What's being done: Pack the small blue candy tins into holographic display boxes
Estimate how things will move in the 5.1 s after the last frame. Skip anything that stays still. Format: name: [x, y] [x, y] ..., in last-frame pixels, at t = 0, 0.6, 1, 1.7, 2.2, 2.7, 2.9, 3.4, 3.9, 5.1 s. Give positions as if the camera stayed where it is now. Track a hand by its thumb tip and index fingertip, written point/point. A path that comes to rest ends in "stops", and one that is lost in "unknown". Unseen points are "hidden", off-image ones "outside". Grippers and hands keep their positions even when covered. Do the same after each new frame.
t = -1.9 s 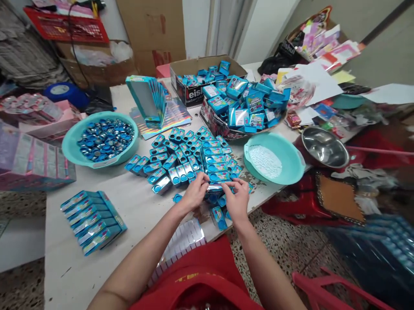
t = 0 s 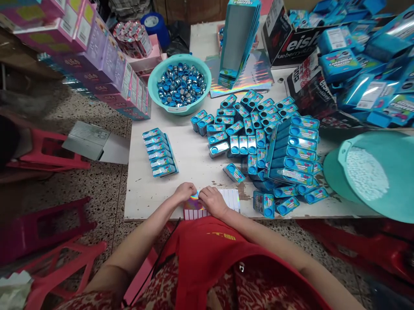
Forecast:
white sticker backing sheet: [212, 205] [220, 201] stops
small holographic sticker strip: [195, 196] [250, 176] [277, 171] [295, 166] [299, 162] [292, 164] [300, 161] [301, 155] [300, 157] [290, 161]
left hand: [194, 192]/[196, 193] [249, 181]/[247, 177] [262, 176]/[262, 169] [288, 160]/[282, 164] [292, 155]/[283, 158] [287, 159]/[279, 162] [291, 156]/[283, 159] [301, 151]/[285, 154] [295, 152]/[284, 154] [278, 163]/[284, 165]
right hand: [200, 200]/[200, 199] [260, 177]/[255, 176] [296, 172]/[288, 172] [313, 165]/[305, 166] [316, 161]/[303, 162] [307, 159]/[300, 167] [323, 157]/[307, 161] [321, 157]/[305, 161] [334, 159]/[316, 159] [310, 154]/[301, 152]

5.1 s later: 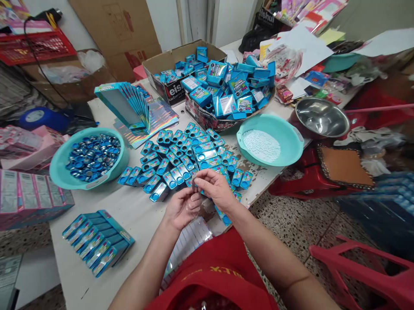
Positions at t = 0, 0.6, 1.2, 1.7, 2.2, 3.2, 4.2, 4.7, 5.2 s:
white sticker backing sheet: [188, 244] [188, 244] [188, 244] [188, 244] [188, 244] [188, 244] [188, 244] [188, 244] [187, 253]
small holographic sticker strip: [195, 187] [195, 181] [200, 182] [208, 191] [235, 209] [222, 206] [269, 211] [251, 207] [255, 227]
left hand: [195, 188]/[195, 191] [189, 181]/[186, 186] [189, 180]/[187, 185] [205, 191]/[202, 196] [229, 207]/[225, 212] [216, 204]/[210, 208] [220, 221]/[215, 212] [204, 219]/[202, 213] [160, 264]/[157, 263]
right hand: [195, 179]/[193, 178] [209, 172]/[202, 171] [208, 173]/[201, 177] [216, 188]/[218, 193] [244, 204]/[242, 213] [242, 196]/[227, 203] [264, 208]/[269, 216] [250, 202]/[255, 209] [245, 224]/[249, 223]

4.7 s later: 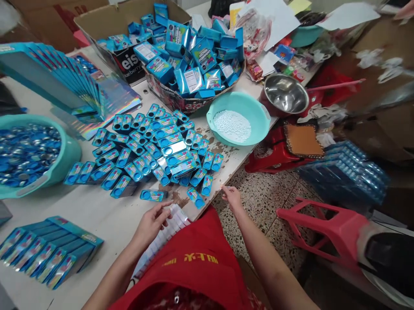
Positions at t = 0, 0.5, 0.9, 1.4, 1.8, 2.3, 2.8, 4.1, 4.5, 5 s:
white sticker backing sheet: [163, 239] [158, 246] [145, 257] [141, 246] [141, 246] [141, 246] [141, 246] [169, 235] stops
small holographic sticker strip: [224, 189] [226, 207] [164, 224] [178, 220] [191, 219] [218, 197] [222, 187] hidden hidden hidden
small holographic sticker strip: hidden hidden hidden hidden hidden hidden hidden [126, 261] [123, 254] [161, 167]
left hand: [171, 209]/[172, 203] [133, 260]/[130, 260] [128, 263]/[125, 269] [177, 222]/[178, 223] [186, 216]/[189, 215] [187, 221]/[191, 211] [156, 222]/[159, 216] [127, 253]/[130, 255] [125, 252]/[132, 246] [154, 172]/[159, 166]
right hand: [222, 184]/[228, 189] [216, 205]/[220, 204] [156, 229]/[162, 224] [175, 215]/[181, 216] [209, 197]/[198, 208] [218, 197]/[221, 198] [223, 186]/[230, 189] [139, 256]/[138, 255] [130, 246]/[132, 248] [171, 164]/[175, 165]

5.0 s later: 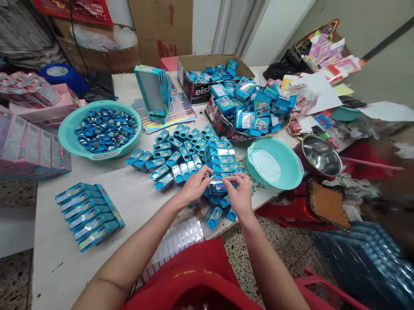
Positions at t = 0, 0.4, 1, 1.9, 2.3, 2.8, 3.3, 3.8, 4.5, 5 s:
small holographic sticker strip: hidden hidden hidden [142, 254] [171, 216] [218, 167] [221, 169] stops
left hand: [210, 179]/[214, 176] [211, 179]/[212, 176] [142, 262]/[143, 253] [140, 244]/[142, 245] [171, 217]/[172, 223] [213, 167]/[213, 166] [184, 188]/[183, 191] [143, 260]/[140, 258] [136, 254]/[135, 247] [136, 252]/[136, 246]
right hand: [224, 179]/[225, 181] [226, 174]/[233, 171] [177, 228]/[175, 226] [149, 251]/[147, 255] [177, 210]/[177, 212] [225, 166]/[225, 167] [235, 167]/[237, 162] [152, 244]/[147, 245] [142, 263]/[139, 256] [144, 261]/[141, 259]

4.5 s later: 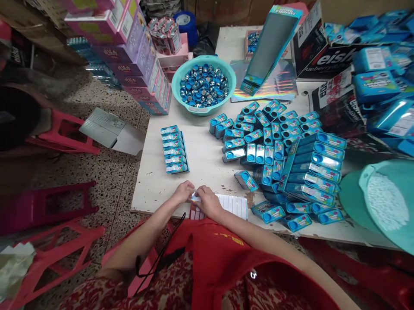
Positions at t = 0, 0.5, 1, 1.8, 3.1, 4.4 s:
white sticker backing sheet: [221, 207] [222, 207] [221, 207] [237, 208] [237, 208] [241, 281]
small holographic sticker strip: [195, 197] [194, 197] [195, 199] [323, 155] [320, 156] [319, 155]
left hand: [193, 193]/[194, 188] [194, 192]/[194, 188] [194, 186]/[197, 186] [327, 157]/[322, 154] [300, 156]/[296, 154] [204, 292]/[211, 287]
right hand: [196, 201]/[195, 195] [197, 202]/[195, 199] [199, 197]/[199, 199] [337, 159]/[334, 164] [347, 159]/[349, 157] unknown

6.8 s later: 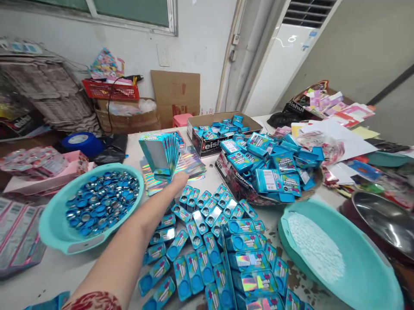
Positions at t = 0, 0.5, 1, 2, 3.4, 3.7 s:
full holographic sticker sheet: hidden [185, 164] [238, 157] hidden hidden hidden
stack of nested blue display boxes: [161, 155] [158, 154] [165, 165] stops

